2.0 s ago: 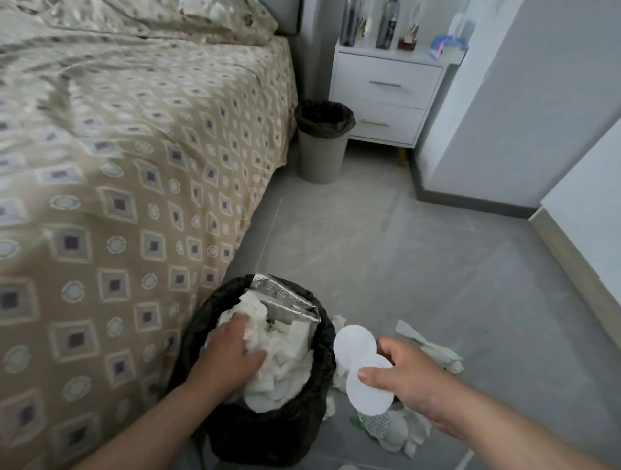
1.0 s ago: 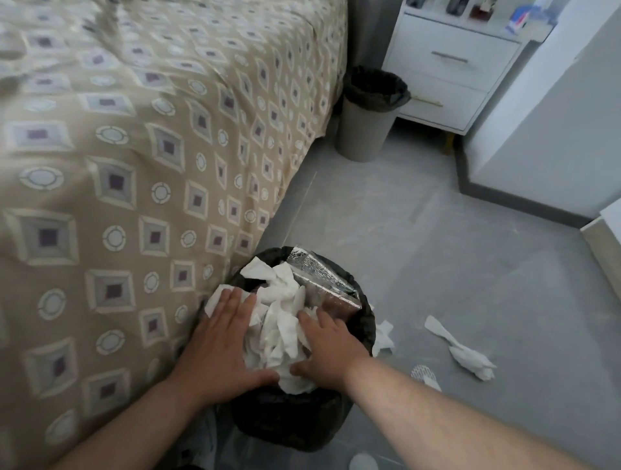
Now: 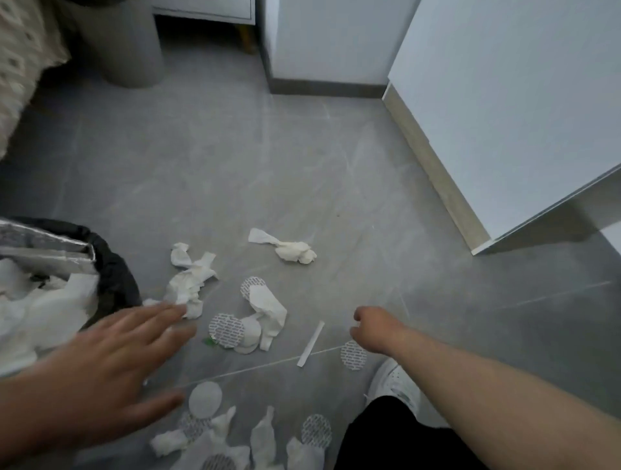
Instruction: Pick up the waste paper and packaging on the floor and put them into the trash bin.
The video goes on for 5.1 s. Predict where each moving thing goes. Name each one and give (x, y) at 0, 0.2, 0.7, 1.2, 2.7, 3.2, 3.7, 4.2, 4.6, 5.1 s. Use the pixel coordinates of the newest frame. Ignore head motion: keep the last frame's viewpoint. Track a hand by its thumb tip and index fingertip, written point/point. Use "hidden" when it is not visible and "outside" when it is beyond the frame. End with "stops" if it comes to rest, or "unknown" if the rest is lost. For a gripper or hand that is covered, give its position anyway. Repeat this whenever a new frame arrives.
narrow white paper strip: (310, 344) (310, 344) (302, 362) hidden hidden hidden hidden hidden hidden (70, 294)
printed round seal: (353, 355) (347, 351) hidden hidden (234, 211) (130, 220) (125, 232) outside outside outside
printed round seal: (226, 330) (226, 330) (226, 330) (242, 343) (238, 357) stops
plain white round seal: (247, 335) (247, 335) (247, 335) (263, 342) (281, 342) stops
folded white tissue: (269, 313) (269, 313) (269, 313) (273, 308) (247, 266) (121, 271) (105, 279) outside outside hidden
crumpled white tissue wad: hidden (163, 313) (156, 302) (222, 308) outside outside outside hidden hidden hidden
left hand: (177, 398)/(187, 334) (243, 362)/(232, 324) (214, 333)/(164, 309) (241, 351)/(226, 338) (52, 244)/(61, 244) outside outside outside outside outside
right hand: (353, 328)/(357, 318) (349, 352)/(353, 341) (310, 378)/(310, 356) (276, 333)/(279, 304) (229, 241)/(222, 227) (106, 258)/(105, 246) (93, 273)/(91, 257) outside outside outside

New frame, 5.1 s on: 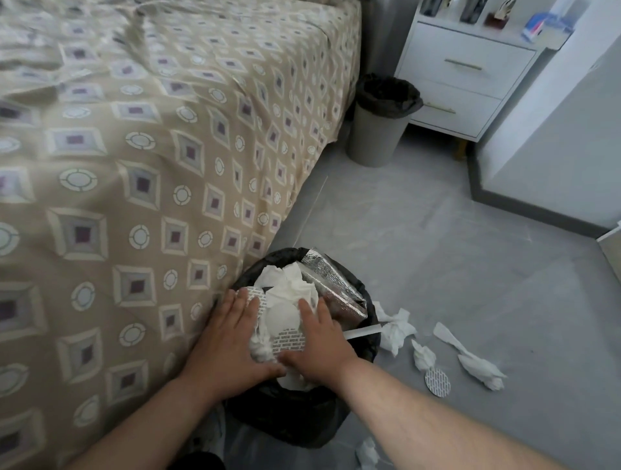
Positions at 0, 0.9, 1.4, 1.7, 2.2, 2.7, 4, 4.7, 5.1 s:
printed seal and tissue bunch: outside outside outside outside outside outside (450, 368) (301, 323) (305, 336)
white tissue and round seal bunch: outside outside outside outside outside outside (521, 369) (404, 322) (330, 300)
left hand: (287, 364)/(254, 283) outside/(463, 428) outside/(397, 467) outside outside outside (453, 374)/(452, 364) (302, 321)/(283, 289) (303, 327)/(285, 294)
right hand: (279, 354)/(300, 296) (527, 405)/(512, 380) outside outside outside outside (529, 370)/(516, 348) (400, 317)/(402, 300) (323, 306)/(324, 281)

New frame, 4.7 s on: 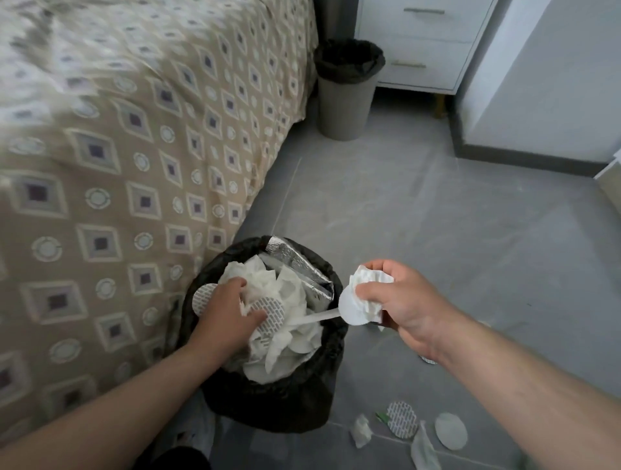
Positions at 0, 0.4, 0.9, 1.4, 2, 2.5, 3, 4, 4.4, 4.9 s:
large crumpled tissue: (424, 451) (424, 451) (424, 451) (424, 451) (424, 451) (424, 451) outside (469, 417) (438, 333) (388, 304)
printed seal and tissue bunch: (266, 312) (260, 325) hidden hidden hidden hidden hidden hidden hidden hidden
white tissue and round seal bunch: (363, 296) (274, 283) (240, 300) hidden hidden hidden hidden hidden hidden hidden
plain white round seal: outside outside outside outside hidden hidden (384, 444) (403, 387) (347, 269) (250, 308)
tiny tissue wad: (361, 430) (361, 430) (361, 430) (361, 430) (361, 430) (361, 430) hidden hidden (352, 295) hidden
white paper scrap: hidden hidden hidden hidden outside outside outside (483, 403) (469, 320) hidden
left hand: (266, 309)/(245, 280) (252, 316)/(241, 285) (237, 327)/(220, 294) (317, 352)/(306, 297) outside outside (387, 451)/(378, 447) (416, 398)/(407, 378) (367, 284)/(356, 265) (265, 317)/(253, 294)
right hand: (356, 291)/(354, 273) (273, 292)/(275, 265) (251, 335)/(265, 289) (326, 342)/(323, 297) outside outside outside (475, 409)/(479, 405) (458, 335)/(457, 322) (390, 305)/(385, 285)

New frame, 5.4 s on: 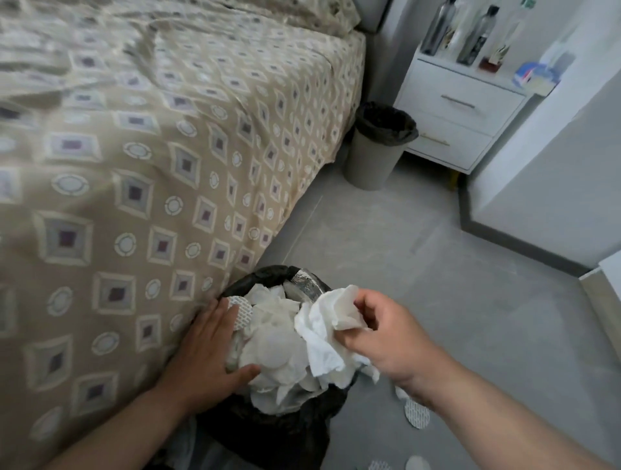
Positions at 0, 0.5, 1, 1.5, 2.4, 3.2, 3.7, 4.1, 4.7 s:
printed round seal: outside outside outside outside outside (438, 448) (274, 319) (274, 303) hidden
plain white round seal: (417, 464) (417, 464) (417, 464) (417, 464) outside (436, 460) (360, 345) (310, 356) hidden
large crumpled tissue: (328, 329) (276, 316) (270, 331) hidden hidden hidden hidden hidden hidden
left hand: (262, 358)/(239, 309) (253, 369)/(232, 302) (248, 382)/(236, 314) (322, 427)/(325, 368) outside/(380, 460) (445, 467)/(438, 446) (266, 324)/(276, 315) (272, 306)/(269, 279) (478, 435)/(439, 375)
right hand: (333, 335)/(330, 314) (274, 335)/(290, 288) (260, 358)/(272, 326) (383, 379)/(377, 342) outside/(437, 461) (456, 466)/(467, 462) (378, 349)/(386, 345) (323, 349)/(320, 340) (470, 418)/(462, 406)

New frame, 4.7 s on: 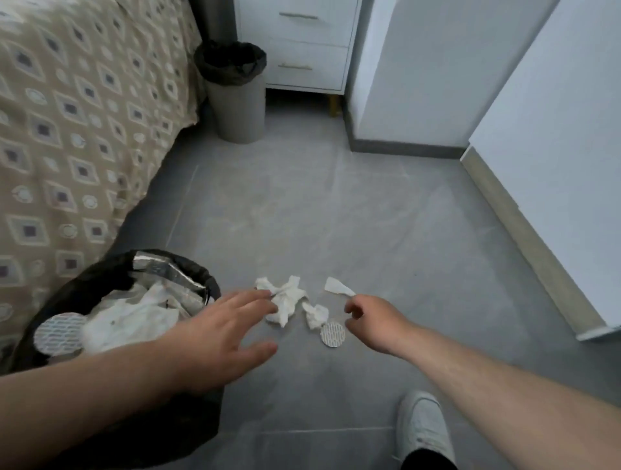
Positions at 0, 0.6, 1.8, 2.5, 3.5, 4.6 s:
long twisted tissue: (340, 288) (359, 296) (364, 252) (209, 276) (103, 322) hidden
printed round seal: (333, 334) (337, 331) (308, 263) (95, 297) hidden hidden
small crumpled tissue: (315, 315) (323, 312) (290, 250) (70, 293) (95, 290) hidden
left hand: (278, 344)/(284, 299) (343, 334)/(332, 300) (307, 265)/(302, 255) (84, 294)/(77, 295) (47, 339)/(59, 320) (291, 310)/(292, 277)
right hand: (348, 322)/(344, 314) (358, 303)/(366, 281) (372, 261)/(368, 262) (225, 289)/(229, 287) (115, 328)/(129, 295) (357, 335)/(358, 320)

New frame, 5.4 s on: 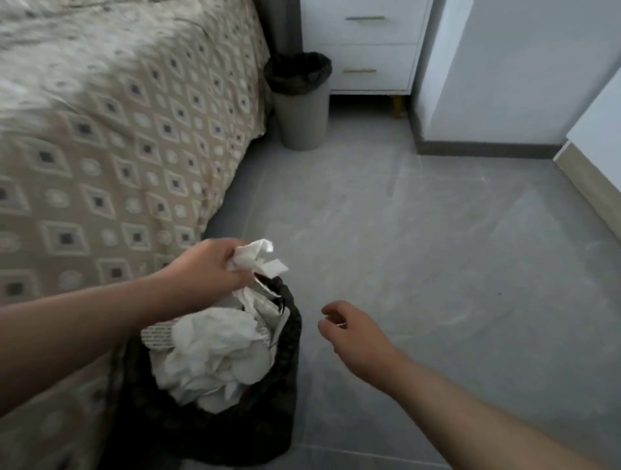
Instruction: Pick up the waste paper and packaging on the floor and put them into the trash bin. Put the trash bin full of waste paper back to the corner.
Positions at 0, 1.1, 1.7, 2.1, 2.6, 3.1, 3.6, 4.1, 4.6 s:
trash bin with black liner: (213, 363) (213, 363) (228, 190) (280, 250) (363, 184) hidden hidden hidden hidden
crumpled tissue with two tails: (254, 260) (192, 306) hidden hidden hidden hidden hidden hidden hidden
narrow white paper strip: (265, 328) (265, 328) (350, 134) (427, 169) (452, 151) hidden hidden hidden hidden
left hand: (256, 274)/(253, 273) (146, 323)/(139, 304) (96, 153)/(135, 134) (170, 183)/(189, 156) (290, 153)/(291, 136) unknown
right hand: (320, 318)/(318, 308) (283, 336)/(273, 317) (368, 161)/(350, 141) (434, 194)/(407, 183) (461, 169)/(449, 164) unknown

